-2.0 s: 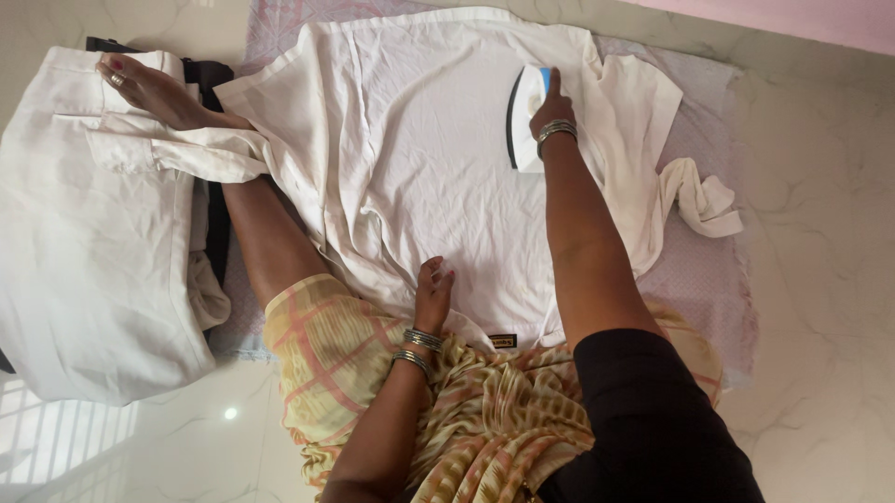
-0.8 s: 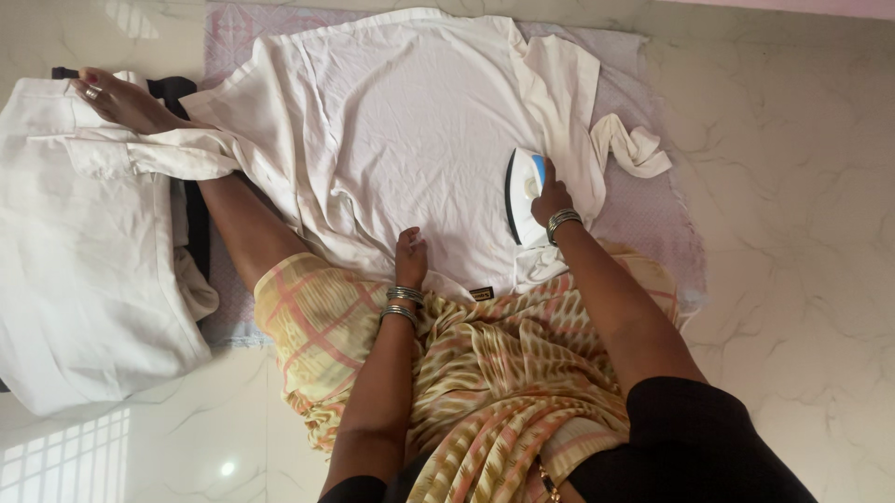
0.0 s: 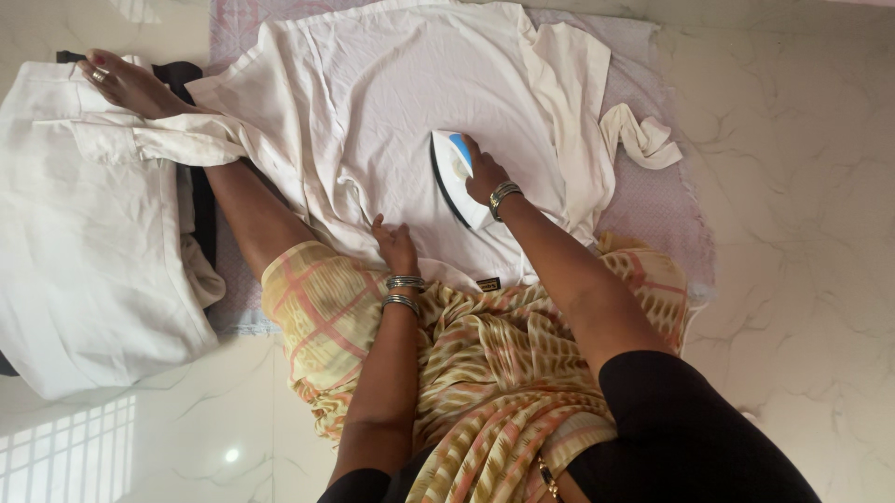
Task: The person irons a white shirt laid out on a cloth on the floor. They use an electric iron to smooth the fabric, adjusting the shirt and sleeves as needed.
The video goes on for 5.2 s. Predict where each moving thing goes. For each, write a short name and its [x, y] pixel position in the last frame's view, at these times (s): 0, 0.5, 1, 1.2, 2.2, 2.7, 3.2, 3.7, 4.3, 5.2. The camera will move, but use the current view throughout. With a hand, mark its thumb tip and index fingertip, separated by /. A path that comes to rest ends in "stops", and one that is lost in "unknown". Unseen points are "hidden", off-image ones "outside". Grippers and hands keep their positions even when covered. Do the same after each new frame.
white and blue electric iron: [459, 177] [401, 195] [410, 225] [428, 228] [520, 193] [608, 142] [699, 168] [689, 188] stops
white long-sleeved shirt: [417, 144] [417, 143] [422, 145] [426, 147] [449, 137] [459, 140] [460, 133] [448, 131] stops
left hand: [404, 226]/[382, 215] [376, 224]/[358, 216] [378, 226]/[370, 218] [410, 229]/[408, 224] [481, 291]/[479, 271] [494, 305]/[487, 278] [486, 300]/[484, 280] [472, 306]/[485, 284] [485, 290]/[483, 283] [492, 306]/[489, 307]
right hand: [472, 182]/[467, 133] [419, 197]/[399, 153] [429, 231]/[415, 192] [446, 232]/[434, 194] [519, 184]/[540, 165] [618, 155]/[633, 139] [678, 194]/[709, 176] [663, 215]/[681, 203] [668, 236]/[690, 225] [620, 135]/[617, 137]

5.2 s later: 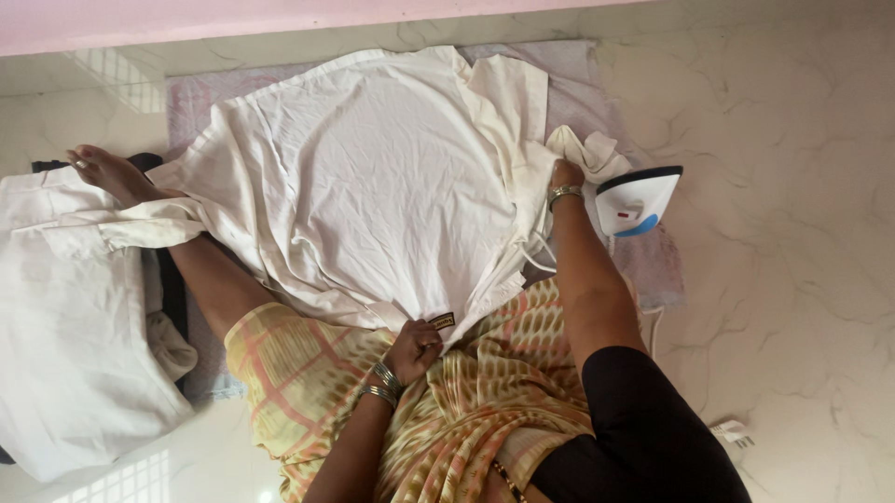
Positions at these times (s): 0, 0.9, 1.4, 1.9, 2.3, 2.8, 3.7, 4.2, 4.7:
white long-sleeved shirt: [378, 186] [377, 202] [372, 203] [368, 207] [354, 197] [349, 201] [336, 184] [348, 184] [347, 188]
left hand: [438, 349]/[436, 351] [442, 368]/[439, 368] [443, 340]/[444, 340] [437, 347]/[441, 344] [441, 317]/[438, 294] [447, 306]/[449, 302] [393, 287]/[400, 264] [388, 295]/[378, 268] [383, 302]/[376, 274]
right hand: [562, 152]/[559, 154] [503, 228]/[504, 208] [442, 268]/[453, 257] [446, 335]/[457, 325] [390, 225]/[380, 201] [366, 177]/[347, 162] [321, 45]/[320, 21] [330, 102]/[308, 79] [437, 95]/[420, 74]

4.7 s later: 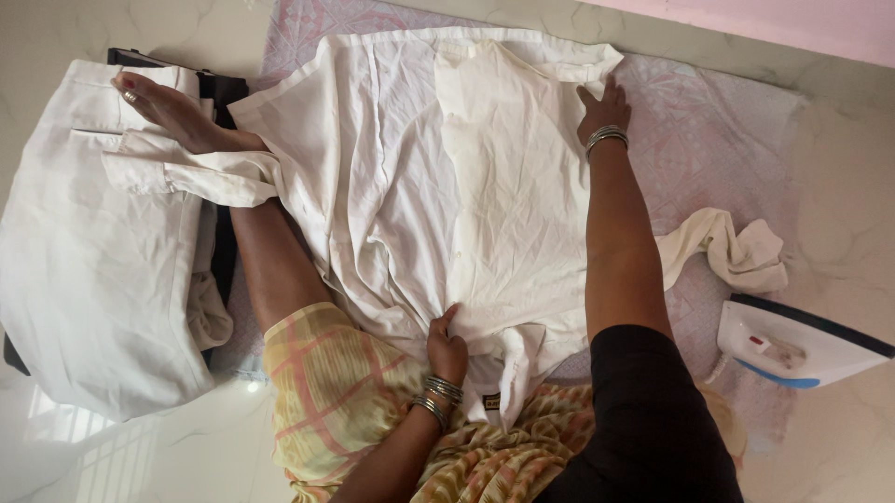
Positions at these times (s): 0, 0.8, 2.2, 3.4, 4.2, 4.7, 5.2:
white long-sleeved shirt: [454, 196] [458, 194] [460, 258] [450, 231] [452, 230] [450, 244] [452, 247]
left hand: [453, 342]/[455, 308] [451, 344]/[455, 312] [438, 357]/[440, 332] [330, 266]/[326, 265] [320, 251]/[321, 249] [269, 202]/[254, 201] [237, 180]/[243, 184]
right hand: [593, 121]/[583, 87] [614, 119]/[620, 82] [503, 426]/[502, 403] [429, 381]/[424, 371] [431, 376]/[427, 366] [399, 367]/[410, 317] [431, 364]/[424, 345]

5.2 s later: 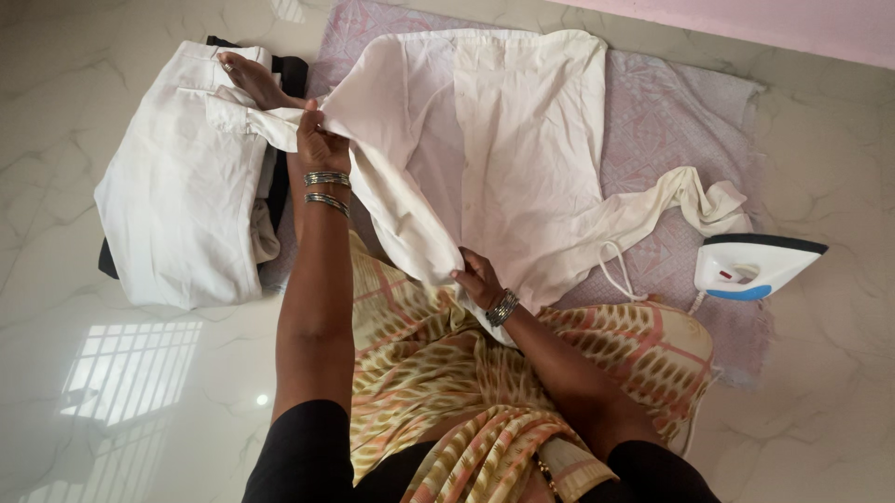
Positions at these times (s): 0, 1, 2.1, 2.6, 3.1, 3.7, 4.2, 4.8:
white long-sleeved shirt: [471, 170] [471, 169] [493, 159] [496, 176] [504, 181] [507, 189] stops
left hand: [314, 104]/[316, 109] [347, 147]/[359, 150] [474, 49]/[468, 42] [395, 211]/[385, 184] [399, 247]/[400, 244] [404, 259]/[405, 246] [497, 320]/[487, 308] [500, 304]/[484, 301]
right hand: [450, 273]/[444, 262] [436, 323]/[440, 321] [485, 250]/[493, 240] [497, 257]/[502, 254] [546, 271]/[552, 266] [544, 310]/[546, 287] [526, 310]/[533, 286] [518, 303]/[544, 271]

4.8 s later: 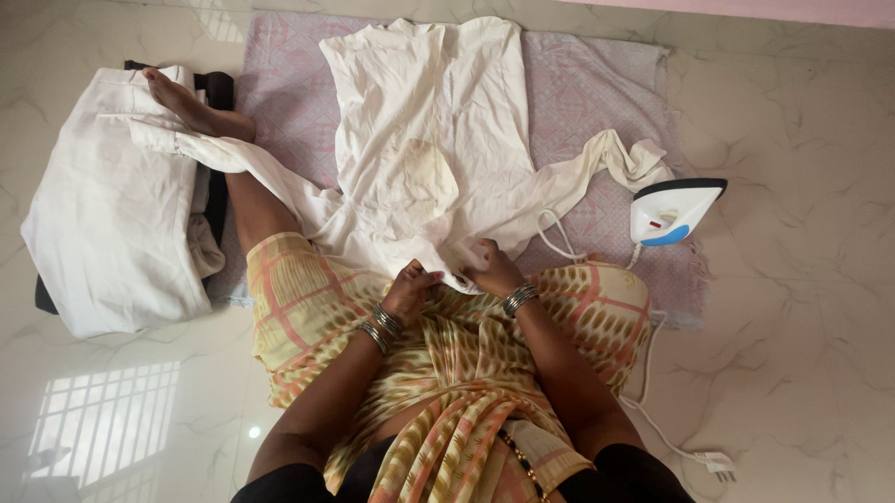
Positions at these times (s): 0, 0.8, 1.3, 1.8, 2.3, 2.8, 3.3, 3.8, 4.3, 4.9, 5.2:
white long-sleeved shirt: [434, 161] [434, 168] [434, 171] [431, 168] [430, 167] [430, 171] [425, 168] [423, 157] [422, 159] [422, 153] [418, 150]
left hand: [439, 271]/[425, 271] [445, 311]/[407, 283] [439, 301]/[418, 315] [462, 255]/[446, 241] [448, 235]/[444, 227] [478, 285]/[485, 264] [460, 297]/[469, 278] [465, 285]/[475, 277] [466, 277]/[476, 270] stops
right hand: [462, 270]/[484, 239] [486, 318]/[468, 293] [457, 279]/[462, 257] [468, 261]/[463, 256] [475, 239]/[470, 235] [491, 233]/[489, 224] [455, 202]/[455, 184] [451, 126]/[459, 102] [438, 62]/[434, 41] [438, 41]/[446, 7] [385, 87]/[385, 48]

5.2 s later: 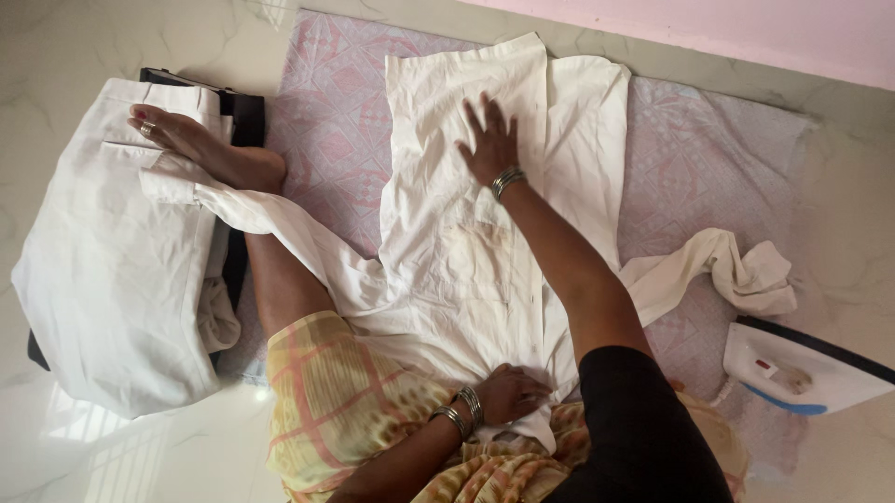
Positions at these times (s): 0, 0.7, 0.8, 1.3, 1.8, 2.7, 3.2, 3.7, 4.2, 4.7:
white long-sleeved shirt: [496, 240] [500, 263] [504, 262] [498, 270] [497, 278] [494, 271] [495, 265] [499, 267] [495, 264] [496, 260]
left hand: [540, 406]/[548, 395] [392, 325]/[363, 303] [395, 328]/[357, 306] [379, 316]/[352, 310] [362, 348]/[331, 325] [506, 390]/[502, 349] [539, 444]/[546, 404] [537, 443]/[547, 408] [532, 438]/[542, 404] [530, 437]/[541, 405]
right hand: [463, 145]/[472, 102] [454, 409]/[441, 381] [454, 414]/[441, 384] [460, 412]/[456, 379] [463, 412]/[457, 375] [577, 359]/[570, 336] [587, 347]/[585, 345] [581, 354]/[578, 343] [610, 315]/[617, 295] [639, 315]/[644, 311]

